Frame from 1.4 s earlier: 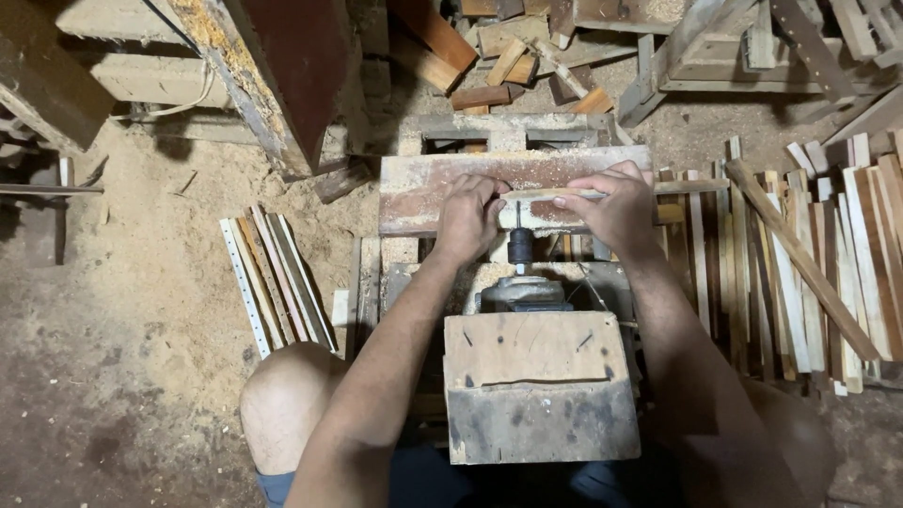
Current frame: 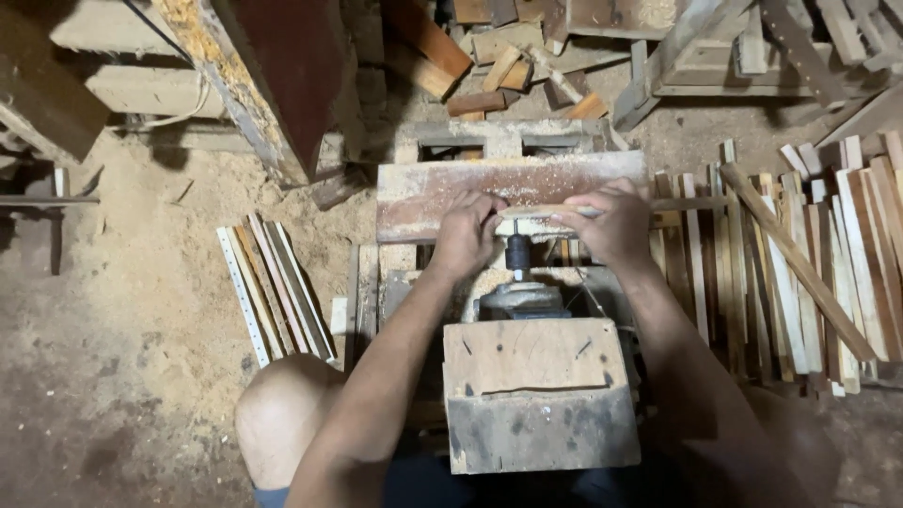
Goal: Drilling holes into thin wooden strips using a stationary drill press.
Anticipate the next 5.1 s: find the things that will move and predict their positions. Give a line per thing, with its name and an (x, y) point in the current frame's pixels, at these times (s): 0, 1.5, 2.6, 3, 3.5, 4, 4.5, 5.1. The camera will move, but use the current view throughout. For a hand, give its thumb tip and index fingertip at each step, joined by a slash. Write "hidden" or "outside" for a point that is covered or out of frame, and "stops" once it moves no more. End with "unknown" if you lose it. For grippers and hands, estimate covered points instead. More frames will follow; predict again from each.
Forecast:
thin light wooden strip: (612, 207) (590, 202) (568, 195) (570, 196) (567, 201) (563, 203) (554, 195) (547, 198)
left hand: (501, 220)/(503, 213) (493, 210)/(492, 207) (479, 203)/(477, 197) (477, 205)/(474, 201) (476, 212)/(474, 205) (474, 215)/(471, 211) (476, 205)/(475, 196) (478, 208)/(477, 201)
right hand: (556, 217)/(568, 204) (554, 211)/(569, 199) (561, 203)/(581, 191) (567, 204)/(582, 190) (566, 209)/(580, 196) (563, 213)/(576, 196) (564, 203)/(580, 187) (563, 203)/(580, 190)

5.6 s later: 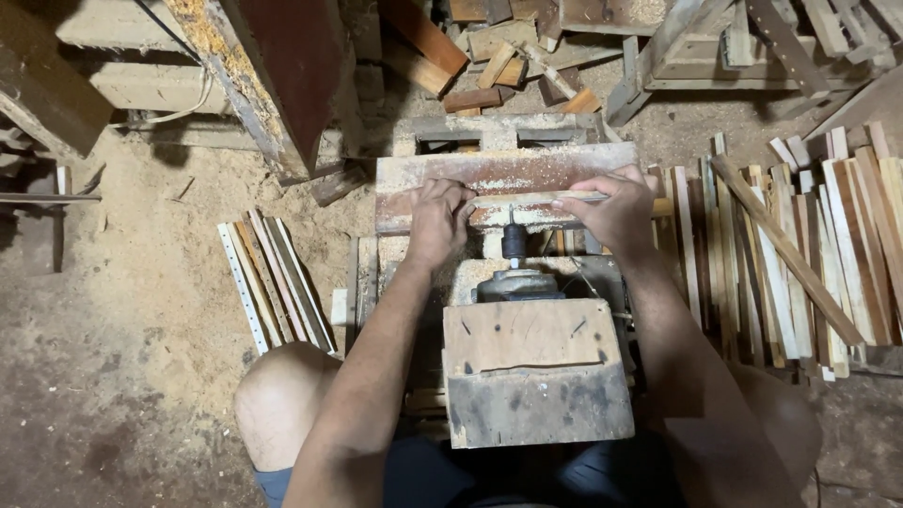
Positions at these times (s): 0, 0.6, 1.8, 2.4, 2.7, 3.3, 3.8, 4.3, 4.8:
thin light wooden strip: (540, 198) (532, 199) (524, 204) (519, 192) (514, 193) (509, 198) (508, 203) (501, 189) (498, 192)

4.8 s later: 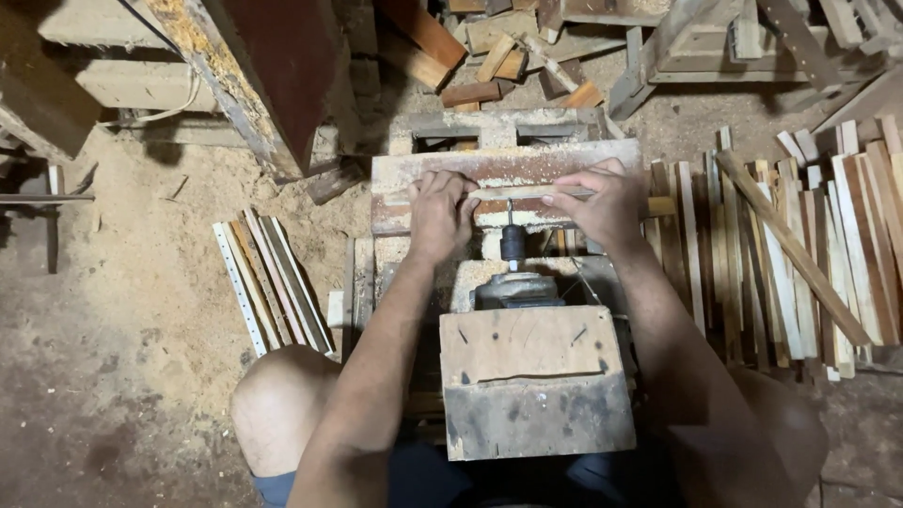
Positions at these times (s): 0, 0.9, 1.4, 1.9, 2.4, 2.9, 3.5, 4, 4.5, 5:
thin light wooden strip: (498, 193) (497, 210) (493, 194) (487, 197) (485, 203) (483, 203) (467, 198) (465, 200) (467, 205) (450, 196)
left hand: (476, 201)/(472, 195) (477, 216)/(472, 213) (485, 205)/(483, 191) (483, 202)/(478, 196) (483, 206)/(478, 201) (482, 206)/(477, 202) (484, 199)/(482, 196) (481, 202)/(478, 199) (482, 209)/(480, 208) (483, 201)/(484, 192)
right hand: (554, 196)/(561, 184) (554, 212)/(561, 197) (552, 201)/(559, 186) (546, 200)/(552, 187) (548, 204)/(553, 192) (547, 206)/(554, 189) (544, 198)/(547, 185) (546, 201)/(549, 188) (545, 205)/(547, 190) (538, 199)/(538, 184)

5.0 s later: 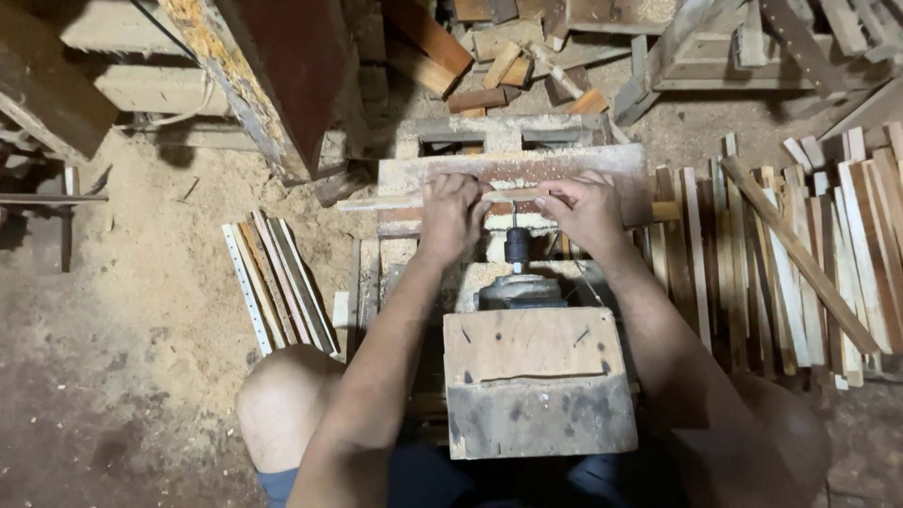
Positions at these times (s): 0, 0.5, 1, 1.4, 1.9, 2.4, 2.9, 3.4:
thin light wooden strip: (453, 199) (450, 203) (452, 207) (451, 198) (439, 197) stops
left hand: (486, 205)/(487, 196) (487, 202)/(486, 198) (487, 208)/(486, 202) (488, 200)/(487, 195) (491, 199)/(492, 193) (490, 201)/(489, 197) (487, 208)/(487, 201) (474, 204)/(470, 188)

